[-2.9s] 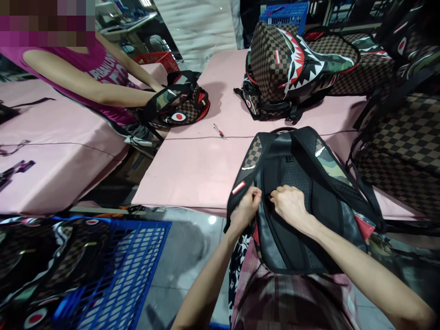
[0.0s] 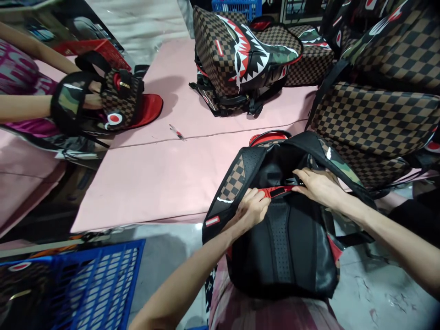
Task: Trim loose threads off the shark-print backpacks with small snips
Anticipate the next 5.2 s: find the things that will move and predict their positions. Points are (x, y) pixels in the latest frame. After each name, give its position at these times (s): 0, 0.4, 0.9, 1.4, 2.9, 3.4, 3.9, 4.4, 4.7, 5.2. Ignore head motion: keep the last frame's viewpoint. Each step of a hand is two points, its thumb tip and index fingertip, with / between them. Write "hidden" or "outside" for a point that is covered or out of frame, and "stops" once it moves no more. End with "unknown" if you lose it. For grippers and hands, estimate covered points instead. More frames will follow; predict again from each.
checkered shark-print backpack: (282, 225) (281, 221) (284, 213) (283, 215) (281, 222) (286, 216) (281, 210) (282, 206) stops
small black thread snips: (296, 182) (295, 188) (300, 161) hidden (293, 195) (297, 200) (339, 146) hidden hidden hidden
left hand: (268, 204)/(269, 205) (280, 174)/(283, 176) (276, 170)/(278, 174) (276, 170)/(278, 173) (260, 187)/(269, 184) (268, 190)/(279, 183) (240, 134)/(239, 134) (227, 134)/(242, 144) stops
right hand: (294, 190)/(295, 180) (298, 184)/(299, 188) (295, 169)/(292, 160) (286, 167)/(286, 167) (298, 185)/(292, 188) (307, 187)/(295, 181) (329, 149)/(322, 148) (332, 149)/(314, 156) stops

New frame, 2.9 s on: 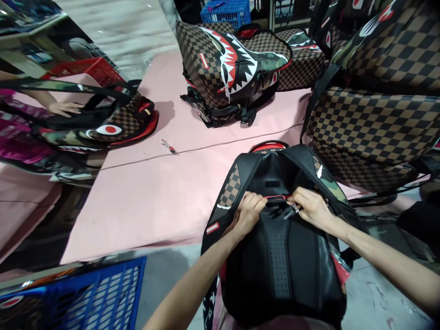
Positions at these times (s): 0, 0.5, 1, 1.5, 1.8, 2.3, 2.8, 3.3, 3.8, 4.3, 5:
checkered shark-print backpack: (280, 243) (285, 237) (279, 231) (281, 225) (280, 222) (279, 222) (280, 227) (282, 231) (287, 230) (280, 233) (271, 254)
small black thread snips: (291, 212) (295, 218) (337, 156) hidden hidden hidden hidden hidden hidden hidden (287, 237)
left hand: (256, 203)/(266, 198) (264, 206)/(275, 199) (229, 150)/(229, 148) (217, 149)/(235, 157) (216, 150)/(235, 158) (217, 151)/(235, 158) (218, 155)/(226, 160) (358, 224)/(352, 227) (364, 249)/(354, 258) (211, 244)/(209, 239) (189, 255)/(185, 236)
right hand: (296, 200)/(290, 203) (305, 202)/(292, 197) (327, 160)/(319, 158) (330, 157)/(312, 165) (331, 158)/(311, 166) (332, 157)/(313, 165) (335, 159)/(317, 166) (336, 159)/(318, 160) (338, 158)/(320, 159) (327, 170)/(318, 171) (269, 237)/(267, 225)

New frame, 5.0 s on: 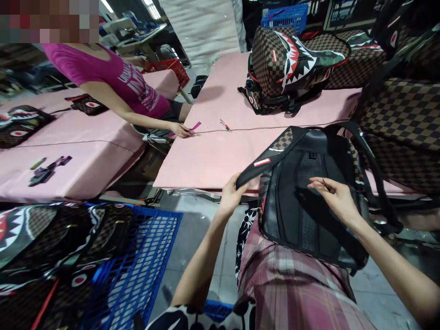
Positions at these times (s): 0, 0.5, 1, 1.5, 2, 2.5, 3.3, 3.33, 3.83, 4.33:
checkered shark-print backpack: (311, 195) (312, 193) (313, 191) (316, 191) (315, 195) (320, 198) (314, 198) (314, 198) (316, 196) (310, 197)
small black thread snips: (326, 187) (271, 191) (386, 187) (275, 191) (404, 206) outside (358, 202) (358, 202) (379, 204) (418, 237)
left hand: (251, 182)/(248, 172) (246, 164)/(256, 157) (248, 162)/(259, 157) (262, 167)/(278, 167) (274, 190)/(268, 188) (284, 199)/(273, 191) (284, 191)/(271, 174) (284, 191)/(271, 175) (283, 192)/(270, 175) (263, 191)/(257, 189)
right hand: (311, 183)/(308, 180) (266, 192)/(263, 190) (360, 183)/(355, 184) (271, 187)/(267, 180) (392, 203)/(385, 207) (421, 209)/(420, 224) (360, 207)/(360, 207) (360, 206)/(360, 207) (376, 202)/(371, 201) (399, 228)/(389, 233)

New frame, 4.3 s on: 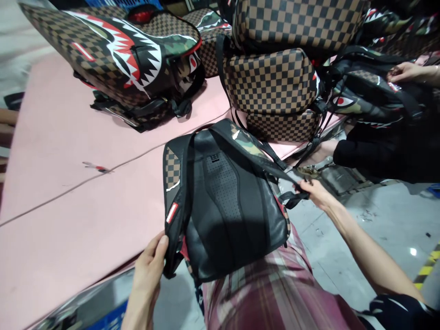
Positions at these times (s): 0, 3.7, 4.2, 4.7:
checkered shark-print backpack: (225, 202) hidden outside outside
small black thread snips: (307, 182) hidden (94, 205) (228, 150)

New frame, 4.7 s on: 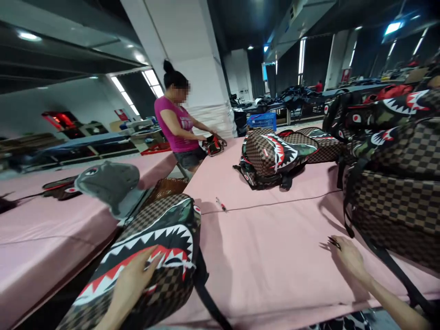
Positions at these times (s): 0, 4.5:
checkered shark-print backpack: (144, 270) (181, 294)
small black thread snips: (333, 242) (388, 280)
checkered shark-print backpack: (404, 147) outside
left hand: (161, 250)/(161, 243) outside/(345, 285)
right hand: (327, 242)/(321, 238) (373, 276)/(376, 289)

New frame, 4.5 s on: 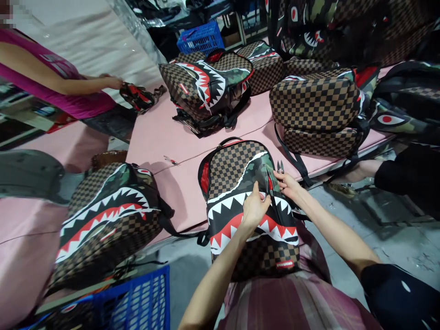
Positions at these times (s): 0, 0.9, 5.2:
small black thread snips: (280, 169) (266, 196) hidden
checkered shark-print backpack: (249, 209) (248, 208) (237, 205)
left hand: (268, 195)/(257, 181) (264, 199)/(264, 181) (255, 199)/(256, 184)
right hand: (270, 170)/(273, 176) (267, 204)/(270, 190) (253, 191)/(250, 195)

